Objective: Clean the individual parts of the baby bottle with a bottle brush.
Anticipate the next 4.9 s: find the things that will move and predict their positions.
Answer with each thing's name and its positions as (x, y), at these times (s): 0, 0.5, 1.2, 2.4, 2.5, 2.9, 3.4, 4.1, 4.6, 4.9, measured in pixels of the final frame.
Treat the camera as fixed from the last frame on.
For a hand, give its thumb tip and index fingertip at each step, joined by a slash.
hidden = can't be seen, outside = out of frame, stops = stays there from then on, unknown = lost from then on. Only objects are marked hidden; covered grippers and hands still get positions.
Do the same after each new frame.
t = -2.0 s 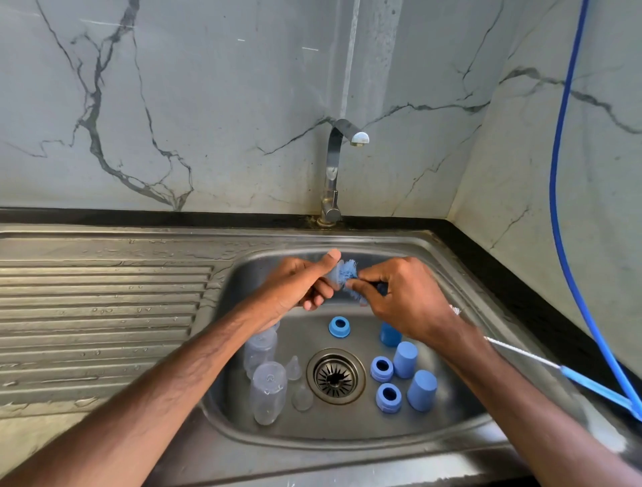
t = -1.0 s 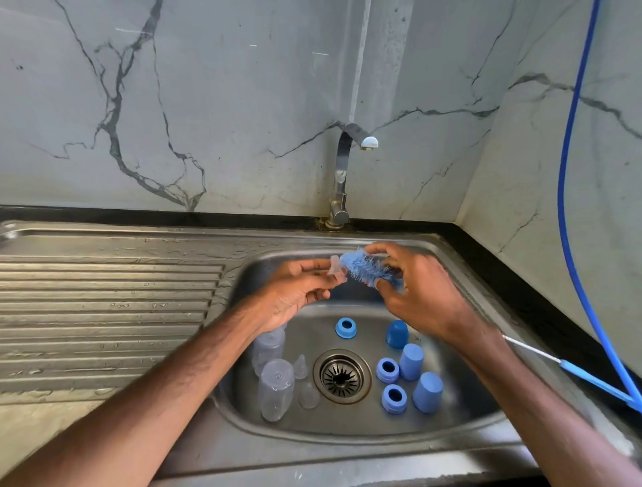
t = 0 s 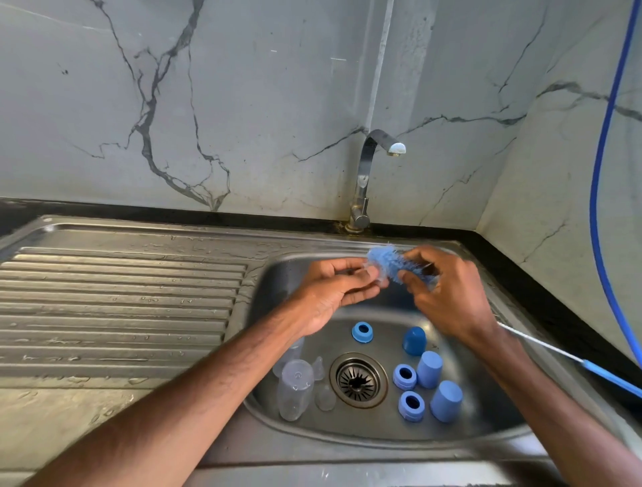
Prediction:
blue and white bottle brush: (403, 266) (399, 268) (386, 280) (390, 264) (391, 264) (384, 273) (406, 270) (403, 274) (393, 277) (396, 282)
clear bottle nipple: (373, 272) (369, 275) hidden (357, 271) (355, 268) (351, 275) (380, 277) (367, 273) (363, 275) (361, 277)
left hand: (374, 278)/(377, 269) (374, 282)/(375, 267) (374, 284)/(372, 259) (351, 277)/(361, 276) (349, 278)/(356, 279) (353, 273)/(356, 277) (379, 283)/(375, 271) (363, 283)/(360, 274) (351, 279)/(357, 275) (353, 283)/(349, 273)
right hand: (402, 277)/(402, 264) (394, 279)/(394, 269) (384, 287)/(384, 277) (391, 272)/(393, 265) (392, 273)/(394, 264) (383, 282)/(385, 273) (402, 275)/(404, 261) (400, 280)/(403, 269) (385, 284)/(388, 275) (396, 289)/(399, 282)

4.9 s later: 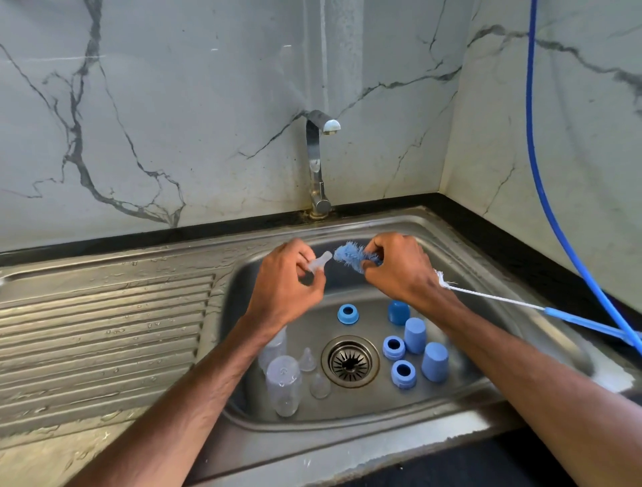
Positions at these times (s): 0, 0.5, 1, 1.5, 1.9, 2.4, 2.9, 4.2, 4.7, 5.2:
blue and white bottle brush: (363, 259) (348, 270) (348, 274) (349, 277) (353, 272) (358, 267) (350, 259) (336, 258) stops
clear bottle nipple: (319, 262) (313, 283) (317, 317) (311, 325) stops
bright blue bottle collar ring: (348, 314) (348, 314) (348, 314) (348, 314) (348, 314) (350, 316) (309, 271) (293, 247) (300, 246) (293, 238)
left hand: (319, 269)/(313, 261) (320, 291)/(310, 282) (316, 313)/(322, 303) (310, 310)/(315, 299) (328, 325)/(326, 298) (352, 319)/(352, 299) (312, 263)/(313, 270) (290, 241)/(300, 244) (298, 236)/(304, 243) (284, 232)/(296, 234)
right hand: (364, 265)/(366, 259) (350, 275)/(350, 268) (351, 280)/(349, 273) (352, 282)/(348, 275) (357, 277)/(353, 269) (359, 276)/(357, 255) (350, 260)/(351, 250) (349, 258)/(356, 262) (342, 254)/(356, 265) (350, 255)/(346, 277)

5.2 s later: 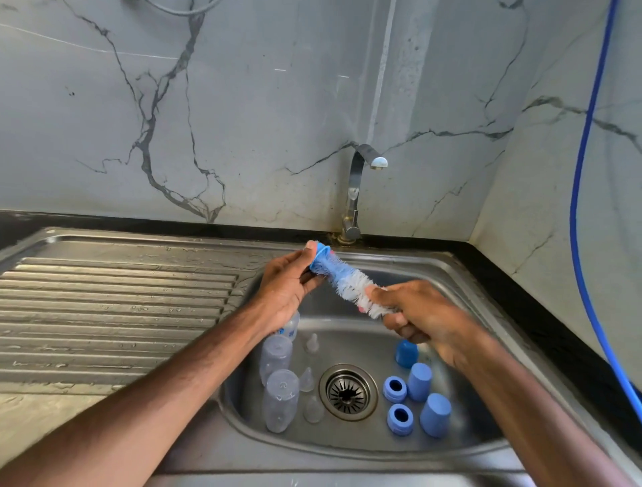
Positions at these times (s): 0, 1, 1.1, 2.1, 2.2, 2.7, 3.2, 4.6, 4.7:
blue and white bottle brush: (353, 285) (339, 287) (337, 288) (351, 291) (351, 289) (328, 295) (338, 283) (332, 298) (341, 293)
bright blue bottle collar ring: (320, 258) (312, 270) (309, 269) (325, 270) (325, 270) (308, 264) (313, 257) (310, 267) (326, 269)
left hand: (313, 250)/(324, 255) (309, 255)/(314, 266) (303, 253)/(313, 265) (318, 258)/(332, 265) (322, 259)/(334, 265) (297, 246)/(315, 260) (312, 240)/(328, 250) (303, 248)/(326, 264) (321, 252)/(336, 265)
right hand: (372, 287)/(364, 306) (348, 289)/(358, 303) (344, 290)/(356, 302) (363, 296)/(371, 318) (361, 295)/(373, 315) (340, 301)/(329, 319) (350, 293)/(343, 312) (347, 307)/(343, 329) (363, 305)/(357, 314)

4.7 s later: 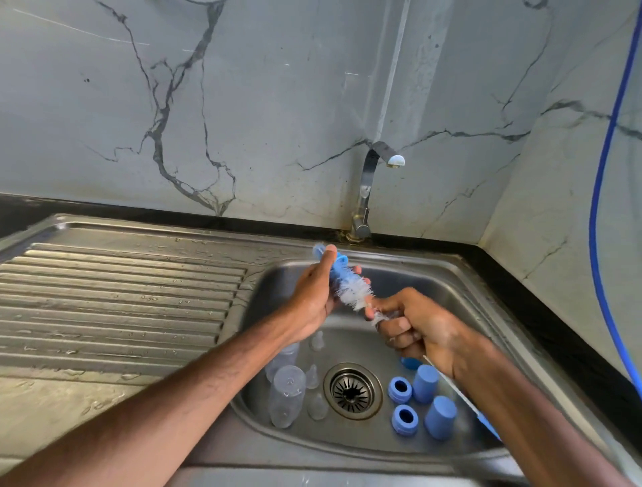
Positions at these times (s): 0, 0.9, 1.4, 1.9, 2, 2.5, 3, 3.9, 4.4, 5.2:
blue and white bottle brush: (353, 291) (343, 295) (374, 275) (375, 271) (379, 273) (372, 273) (367, 277) (378, 269) (376, 264) (382, 258)
bright blue bottle collar ring: (339, 266) (282, 255) (338, 268) (344, 264) (348, 267) (339, 258) (343, 261) (351, 266) (350, 258) (355, 254)
left hand: (333, 249)/(347, 263) (279, 236)/(288, 259) (348, 286)/(352, 264) (349, 265)/(354, 264) (353, 265)/(361, 267) (335, 258)/(346, 257) (354, 278)/(359, 265) (349, 271)/(354, 259) (347, 258)/(351, 249) (351, 253)/(357, 252)
right hand: (375, 304)/(369, 313) (358, 306)/(373, 329) (386, 285)/(385, 310) (385, 282)/(383, 307) (389, 282)/(387, 307) (384, 283)/(384, 307) (380, 287)/(385, 312) (390, 279)/(397, 307) (390, 273)/(403, 307) (391, 269)/(398, 300)

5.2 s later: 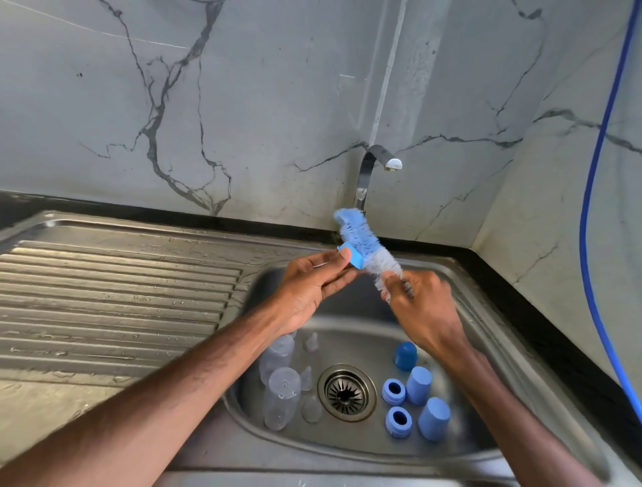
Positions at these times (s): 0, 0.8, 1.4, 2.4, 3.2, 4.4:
blue and white bottle brush: (378, 261) (384, 261) (362, 271) (381, 263) (383, 263) (397, 273)
bright blue bottle collar ring: (352, 256) (355, 258) hidden (354, 271) (352, 257) (344, 291)
left hand: (348, 255)/(354, 254) (344, 261)/(358, 252) (346, 276)/(356, 261) (348, 280)/(358, 262) (343, 261)/(357, 255) (353, 303)/(347, 271)
right hand: (387, 271)/(394, 302) (392, 269)/(397, 304) (379, 280)/(384, 311) (390, 275)/(395, 302) (391, 272)/(394, 304) (411, 284)/(414, 305)

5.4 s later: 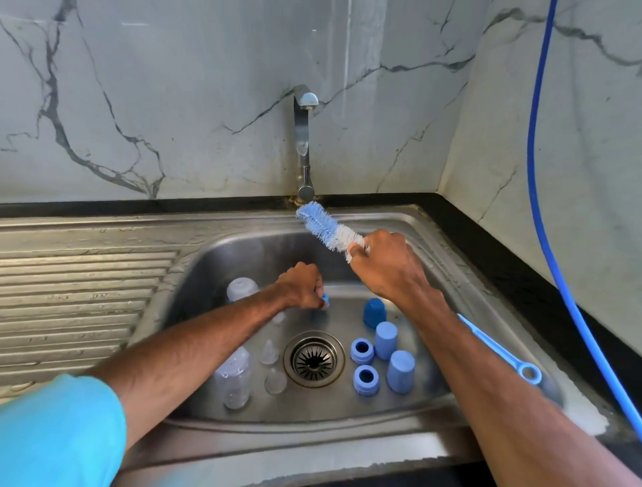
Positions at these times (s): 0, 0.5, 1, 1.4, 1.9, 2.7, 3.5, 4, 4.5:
blue and white bottle brush: (341, 237) (348, 238) (366, 235) (343, 229) (290, 243) (307, 259) (306, 259) (303, 247) (305, 256)
bright blue bottle collar ring: (324, 298) (309, 314) stops
dark blue domed bottle cap: (374, 313) (374, 313) (374, 317) (321, 272) (240, 237) (260, 242) (261, 244) (260, 242) (262, 237)
left hand: (326, 307)/(319, 299) (332, 312)/(330, 282) (363, 311)/(385, 299) (323, 274)/(322, 258) (229, 224)/(251, 240) (257, 246)/(268, 220) (260, 226)/(266, 236) (255, 215)/(266, 245) (260, 219)/(266, 233)
right hand: (354, 243)/(364, 257) (359, 242)/(370, 254) (373, 246)/(386, 245) (358, 247)/(366, 260) (314, 233)/(326, 263) (323, 249)/(345, 285) (299, 261)/(310, 246) (299, 246)/(314, 233) (314, 253)/(305, 242)

